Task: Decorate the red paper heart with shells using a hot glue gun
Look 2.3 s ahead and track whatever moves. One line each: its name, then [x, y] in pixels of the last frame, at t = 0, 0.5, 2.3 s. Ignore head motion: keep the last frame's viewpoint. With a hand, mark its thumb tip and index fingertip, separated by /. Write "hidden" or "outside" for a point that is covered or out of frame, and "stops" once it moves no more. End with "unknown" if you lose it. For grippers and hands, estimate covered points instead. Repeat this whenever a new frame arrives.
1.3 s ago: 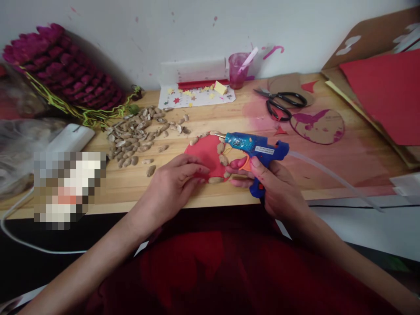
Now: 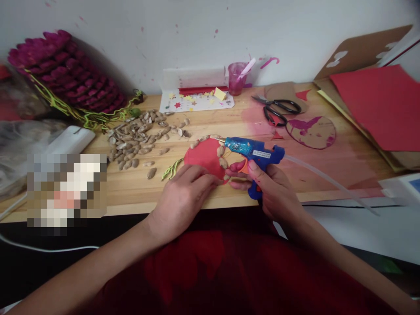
right hand: [247, 162]/[238, 164] [247, 164]/[237, 163] [233, 172]/[238, 173]

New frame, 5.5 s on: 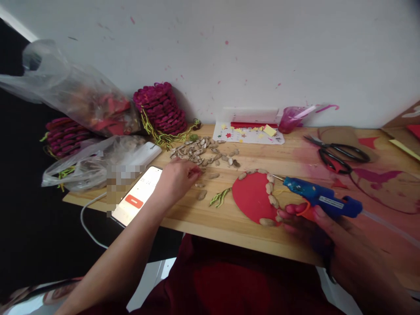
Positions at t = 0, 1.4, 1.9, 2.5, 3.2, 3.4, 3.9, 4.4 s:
blue hot glue gun: [323, 200] [334, 256] [327, 253] [322, 249] [319, 243] stops
left hand: [198, 173]/[200, 174] [248, 225]/[243, 216] [246, 223]/[242, 214] [245, 222]/[241, 215] [242, 220]/[241, 213] stops
right hand: [305, 207]/[299, 207] [322, 276]/[313, 303] [317, 273]/[312, 306] [311, 267]/[309, 301] [305, 259]/[302, 287] [307, 261]/[305, 292] [306, 260]/[302, 290] [309, 265]/[306, 294]

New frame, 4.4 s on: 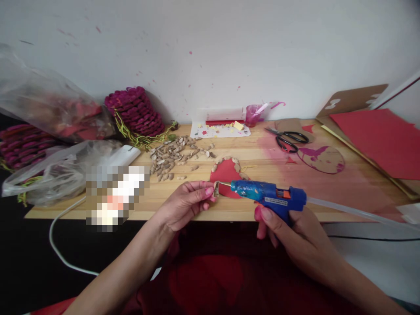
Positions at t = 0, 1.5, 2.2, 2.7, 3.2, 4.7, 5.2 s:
tan pistachio shell: [217, 189] [216, 188] [212, 182] [214, 183] stops
left hand: [215, 191]/[216, 189] [214, 190]/[215, 188] [210, 183]/[210, 185] [212, 183]/[211, 188] stops
right hand: [262, 211]/[264, 234] [261, 207]/[259, 225] [259, 215]/[263, 239] [258, 216]/[264, 240] [257, 216]/[264, 241] stops

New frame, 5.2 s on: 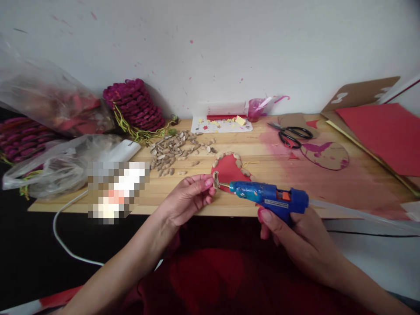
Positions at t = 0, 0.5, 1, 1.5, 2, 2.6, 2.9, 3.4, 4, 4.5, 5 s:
blue hot glue gun: [270, 199] [270, 198] [267, 198] [278, 171] [275, 168] [272, 169] stops
tan pistachio shell: [216, 180] [215, 180] [214, 179] [233, 186] hidden hidden hidden hidden [236, 190] stops
left hand: [215, 180]/[214, 185] [213, 181]/[212, 184] [213, 177]/[210, 181] [229, 188]/[231, 187] [234, 189]/[234, 192] [234, 192]/[236, 193] [232, 192]/[236, 193] [233, 191]/[236, 192] [231, 190]/[235, 188] [234, 188]/[234, 189] [233, 188]/[234, 191]
right hand: [262, 212]/[269, 236] [262, 212]/[270, 236] [260, 210]/[269, 233] [269, 176]/[261, 184] [266, 174]/[257, 176] [262, 177]/[255, 179] [262, 178]/[255, 180] [262, 178]/[254, 178] stops

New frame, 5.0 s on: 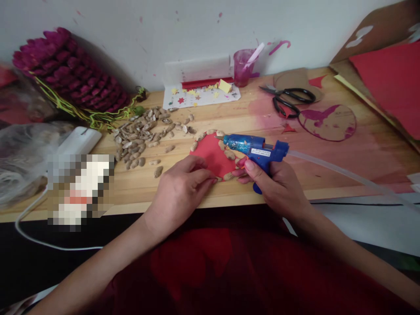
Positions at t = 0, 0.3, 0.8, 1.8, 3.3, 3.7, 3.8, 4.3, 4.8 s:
blue hot glue gun: [257, 150] [257, 150] [257, 150] [256, 150] [252, 153] [256, 155] [258, 153] [261, 142] [248, 146]
left hand: [212, 177]/[214, 179] [213, 177]/[214, 179] [212, 178]/[215, 179] [195, 191]/[221, 180] [196, 189]/[223, 179] [232, 194]/[240, 190] [253, 197]/[255, 187] [274, 189]/[280, 179] [275, 209]/[271, 189]
right hand: [244, 162]/[235, 160] [244, 162]/[236, 164] [243, 162]/[236, 162] [243, 162]/[235, 160] [244, 166]/[235, 159] [248, 166]/[237, 165] [251, 165]/[240, 170] [276, 167]/[261, 163] [341, 172]/[344, 166]

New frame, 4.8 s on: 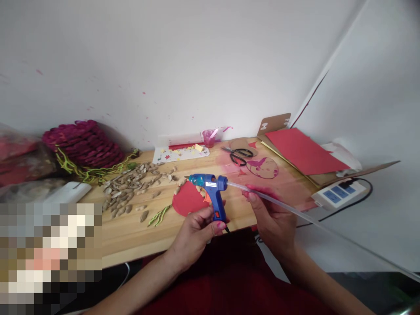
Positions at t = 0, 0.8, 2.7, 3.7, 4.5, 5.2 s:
blue hot glue gun: [211, 186] [211, 190] [218, 183] [226, 177] stops
tan pistachio shell: [144, 216] [144, 216] [144, 216] hidden [141, 211] [155, 217]
left hand: [229, 223]/[230, 214] [225, 227]/[227, 228] [114, 211]/[121, 208] [129, 204]/[142, 205] [138, 213]/[139, 214] [151, 218]/[153, 217]
right hand: [250, 193]/[249, 190] [249, 200]/[249, 197] [206, 196]/[212, 199] [217, 186]/[217, 188] stops

